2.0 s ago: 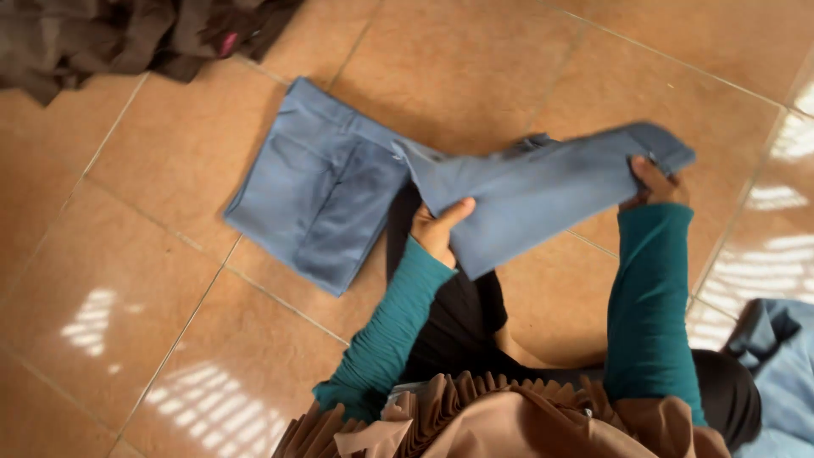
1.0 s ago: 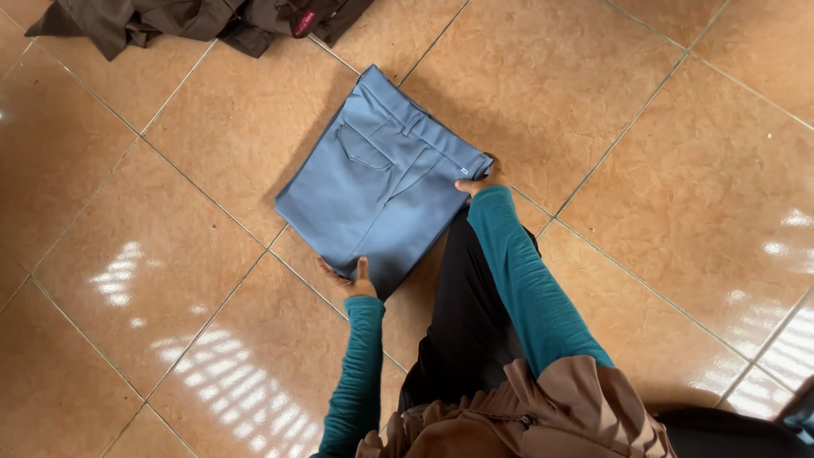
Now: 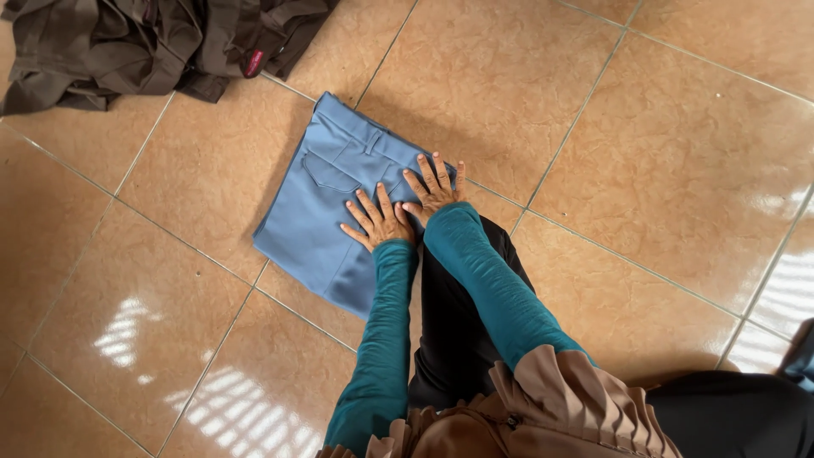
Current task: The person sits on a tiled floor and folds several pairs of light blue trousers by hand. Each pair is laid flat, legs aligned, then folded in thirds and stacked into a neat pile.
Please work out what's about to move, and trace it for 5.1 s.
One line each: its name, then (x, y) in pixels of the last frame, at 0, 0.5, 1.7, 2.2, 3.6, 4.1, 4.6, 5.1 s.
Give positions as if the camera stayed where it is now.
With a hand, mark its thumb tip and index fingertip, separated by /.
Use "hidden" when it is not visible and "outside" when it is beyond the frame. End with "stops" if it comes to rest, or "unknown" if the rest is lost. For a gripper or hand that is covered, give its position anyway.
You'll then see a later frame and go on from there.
light blue trousers: (346, 201) (379, 224) stops
left hand: (400, 206)/(380, 185) (476, 192)/(459, 165) outside outside outside outside outside outside
right hand: (405, 206)/(404, 172) (480, 200)/(496, 169) outside outside outside outside outside outside

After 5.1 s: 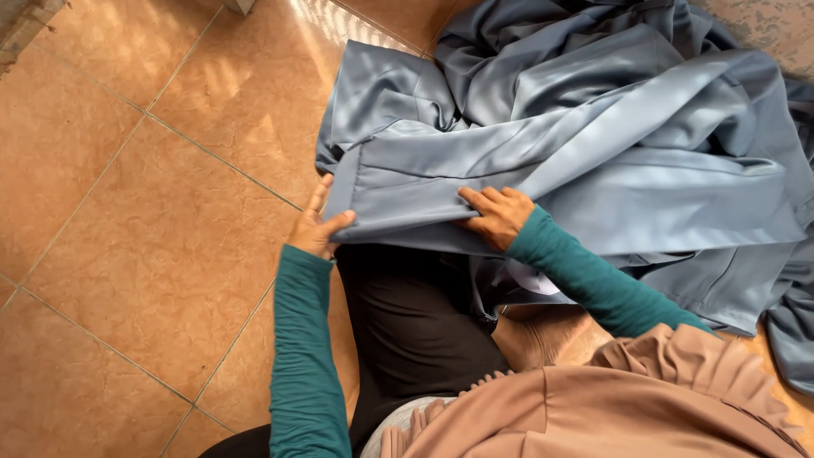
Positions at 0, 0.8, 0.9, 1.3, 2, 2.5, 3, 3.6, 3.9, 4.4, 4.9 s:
light blue trousers: (547, 159) (520, 143) (506, 111) (409, 178) (274, 280) (251, 278) (159, 350) (198, 337) (209, 341) (186, 355) (174, 360)
left hand: (353, 213)/(325, 174) (313, 146)/(288, 112) (264, 117)/(231, 79) (207, 275)/(187, 260) outside (182, 380)/(183, 357) outside (278, 340)/(274, 332) (263, 347)/(274, 348) (237, 378)/(246, 373) (196, 384)/(212, 369)
right hand: (467, 223)/(471, 223) (495, 173)/(503, 170) (475, 128)/(481, 120) (350, 216)/(363, 213) (239, 345)/(238, 345) (256, 315)/(264, 312) (233, 267)/(238, 272) (258, 290)/(268, 293) (315, 311)/(317, 308) (272, 349)/(283, 341) (294, 346)/(302, 345)

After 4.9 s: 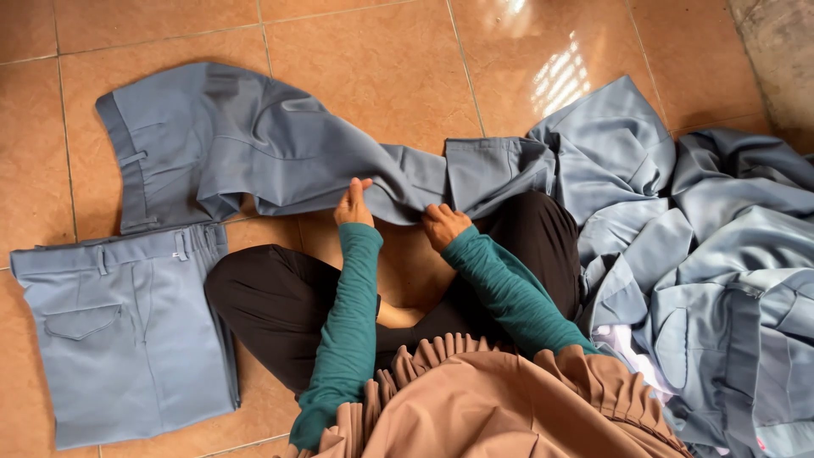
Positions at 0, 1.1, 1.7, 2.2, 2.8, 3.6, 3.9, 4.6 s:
light blue trousers: (324, 153) (284, 130) (308, 142) (310, 153) (313, 147) (312, 152) (332, 143) (421, 132)
left hand: (356, 177)/(367, 179) (268, 108)/(282, 143) (267, 179)/(263, 197) (295, 205)/(267, 195) (354, 202)/(353, 200) (347, 218)/(342, 198) (364, 197)/(356, 185) (500, 166)/(498, 155)
right hand: (425, 220)/(430, 224) (453, 165)/(456, 166) (479, 186)/(466, 178) (479, 173)/(490, 168) (481, 176)/(491, 162) (469, 185)/(481, 178) (488, 146)/(495, 135) (594, 62)/(591, 48)

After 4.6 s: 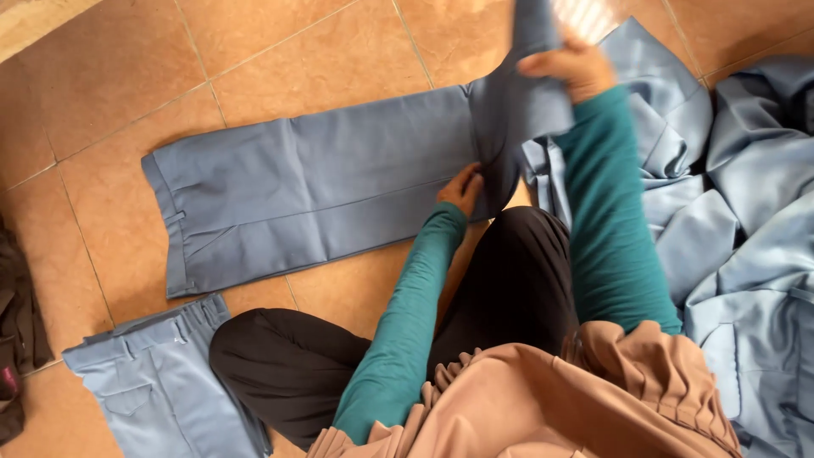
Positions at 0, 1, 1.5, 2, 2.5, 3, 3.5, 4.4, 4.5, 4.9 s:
light blue trousers: (362, 178) (315, 184) (341, 193) (367, 186) (359, 187) (368, 202) (281, 262) (353, 193) (344, 206) (336, 261)
left hand: (474, 177)/(473, 163) (324, 229)/(313, 213) (380, 259)/(368, 230) (467, 260)/(454, 255) (339, 240)/(335, 231) (346, 255)/(323, 255) (231, 288)/(232, 267) (351, 245)/(344, 265) (351, 250)/(345, 264) (316, 293)/(301, 280)
right hand: (520, 73)/(519, 51) (466, 170)/(478, 150) (471, 164)/(478, 127) (323, 217)/(322, 175) (411, 226)/(395, 198) (396, 290)/(387, 233) (416, 275)/(388, 239) (409, 247)/(414, 238) (400, 248)/(406, 239) (414, 186)/(416, 175)

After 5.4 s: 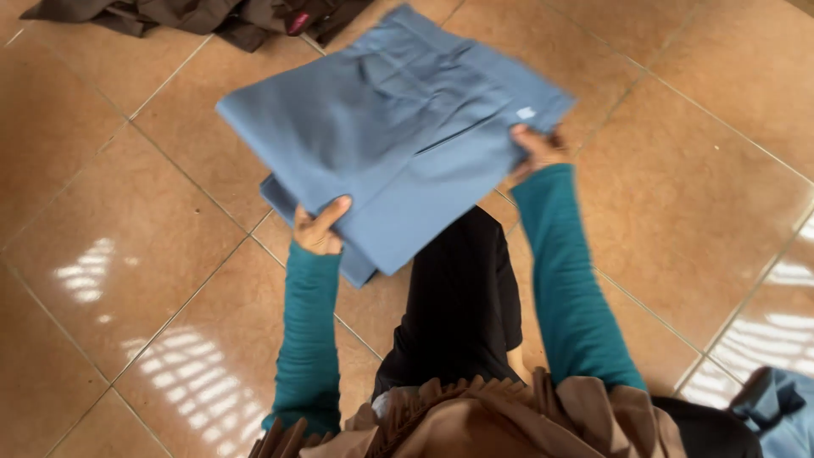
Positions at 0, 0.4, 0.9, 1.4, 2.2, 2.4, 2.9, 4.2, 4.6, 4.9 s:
light blue trousers: (394, 137) (354, 179) (346, 171) (346, 171) (355, 179) stops
left hand: (356, 198)/(336, 179) (322, 228)/(300, 224) (329, 216)/(284, 202) (413, 184)/(400, 157) (495, 196)/(491, 162) (511, 201)/(511, 167) (603, 282)/(614, 254) outside (745, 391)/(781, 412) outside
right hand: (516, 128)/(541, 116) (434, 180)/(460, 167) (435, 175)/(471, 138) (421, 187)/(426, 153) (499, 198)/(517, 171) (518, 202)/(539, 177) (602, 283)/(635, 272) outside outside outside

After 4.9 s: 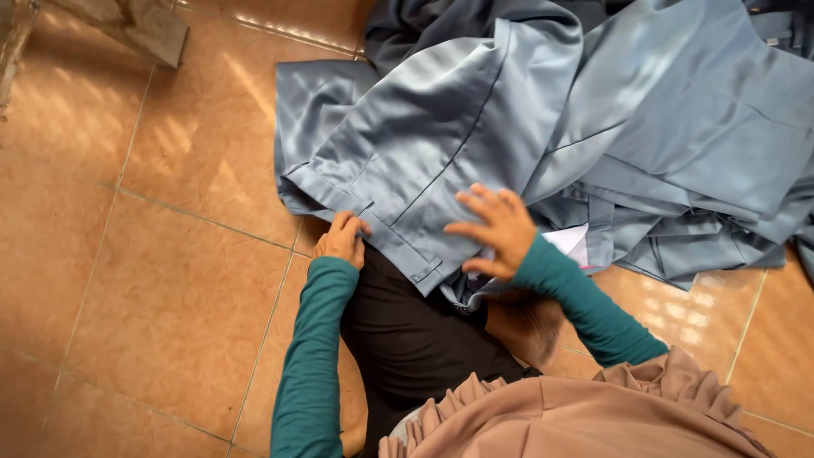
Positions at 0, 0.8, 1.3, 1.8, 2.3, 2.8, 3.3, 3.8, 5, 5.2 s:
light blue trousers: (458, 146) (397, 141) (411, 154) (424, 176) (366, 194) (297, 264) (254, 293) (202, 382) (178, 399) (131, 426)
left hand: (358, 241)/(365, 234) (382, 245)/(377, 234) (302, 307)/(304, 296) (319, 297)/(279, 286) (173, 329)/(139, 325) outside (221, 387)/(211, 368) outside (141, 446)/(125, 436) outside
right hand: (463, 261)/(451, 227) (413, 29)/(443, 52) (315, 258)/(313, 255) (334, 321)/(326, 309) (334, 253)/(321, 248) (294, 313)/(295, 313) (257, 343)/(250, 345) (309, 322)/(282, 328) (238, 169)/(237, 150) (178, 142)/(185, 145)

